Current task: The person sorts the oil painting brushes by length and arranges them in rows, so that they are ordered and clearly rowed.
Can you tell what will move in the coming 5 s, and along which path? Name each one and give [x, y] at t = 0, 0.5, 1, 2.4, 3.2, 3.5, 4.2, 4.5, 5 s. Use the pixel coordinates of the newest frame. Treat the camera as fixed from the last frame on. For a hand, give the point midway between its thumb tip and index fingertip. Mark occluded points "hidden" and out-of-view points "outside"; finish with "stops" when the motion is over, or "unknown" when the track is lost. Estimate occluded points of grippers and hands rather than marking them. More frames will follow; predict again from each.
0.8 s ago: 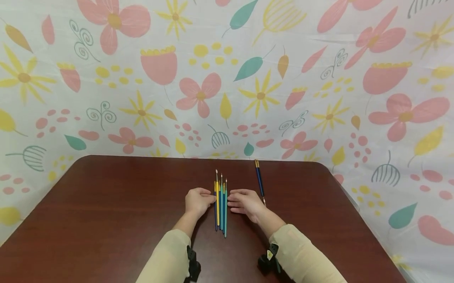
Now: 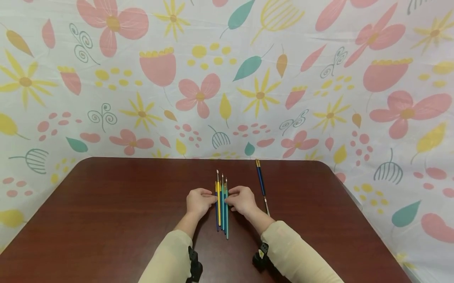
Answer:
long mint-green paintbrush: [227, 209] [229, 208] [233, 206] [257, 204] [271, 208] [275, 213] [280, 228] [279, 230] [279, 232]
right hand: [234, 196] [235, 195] [240, 191] [264, 189] [276, 193] [279, 197] [283, 210] [283, 214] [281, 215]

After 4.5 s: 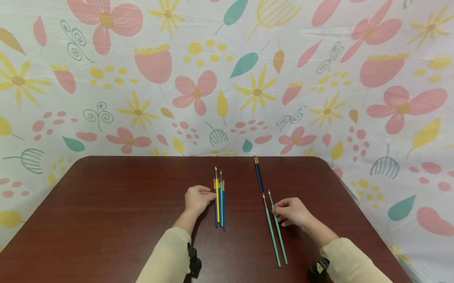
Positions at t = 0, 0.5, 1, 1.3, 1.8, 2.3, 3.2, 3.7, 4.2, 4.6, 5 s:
long mint-green paintbrush: [277, 226] [276, 228] [275, 229] [270, 209] stops
right hand: [281, 210] [279, 211] [279, 208] [278, 201] [269, 194] [260, 190] [242, 191] [237, 191] [232, 193] stops

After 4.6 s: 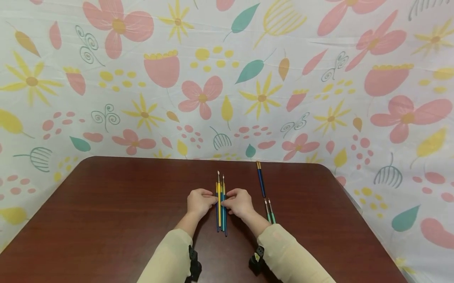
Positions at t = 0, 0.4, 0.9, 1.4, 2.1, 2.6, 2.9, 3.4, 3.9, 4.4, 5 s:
short dark-blue paintbrush: [226, 210] [226, 209] [231, 209] [237, 206] [246, 199] [253, 192] [256, 188] [263, 181] stops
right hand: [231, 199] [232, 198] [236, 196] [241, 194] [252, 188] [260, 182] [264, 179] [271, 175] stops

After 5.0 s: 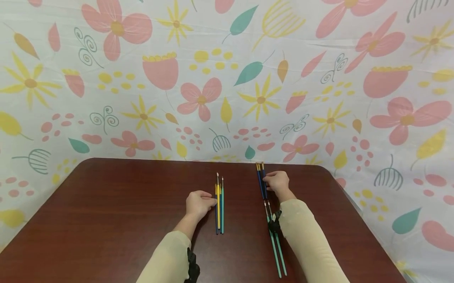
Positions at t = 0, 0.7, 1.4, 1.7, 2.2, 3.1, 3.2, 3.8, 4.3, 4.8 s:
right hand: [273, 176] [273, 177] [270, 177] [265, 178] [254, 180] [236, 188] [236, 188] [234, 189] [231, 190] [229, 192]

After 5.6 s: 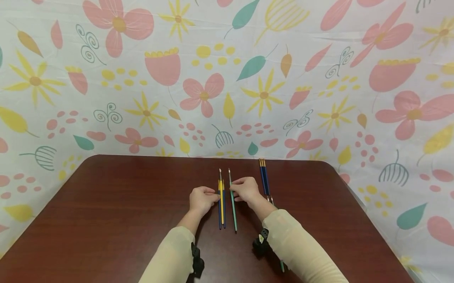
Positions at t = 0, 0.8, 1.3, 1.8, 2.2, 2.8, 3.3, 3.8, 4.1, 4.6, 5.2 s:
long mint-green paintbrush: [233, 201] [245, 202] [254, 203] [264, 207] [275, 210] [283, 220] [285, 227] [284, 231] [282, 232] [277, 212] [277, 212]
right hand: [237, 186] [251, 186] [261, 185] [271, 189] [279, 192] [288, 200] [289, 207] [287, 213] [287, 212] [284, 198] [263, 189]

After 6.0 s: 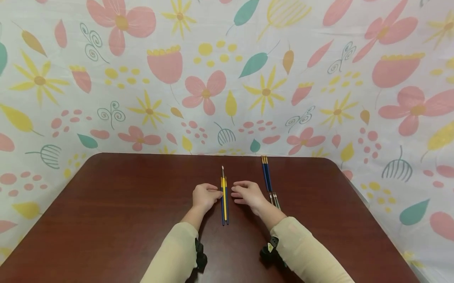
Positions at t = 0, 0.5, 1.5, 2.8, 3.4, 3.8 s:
short dark-blue paintbrush: [227, 201] [227, 201] [229, 202] [249, 186] [263, 178] [269, 174]
right hand: [241, 186] [237, 187] [235, 189] [258, 175] [272, 168] [278, 166]

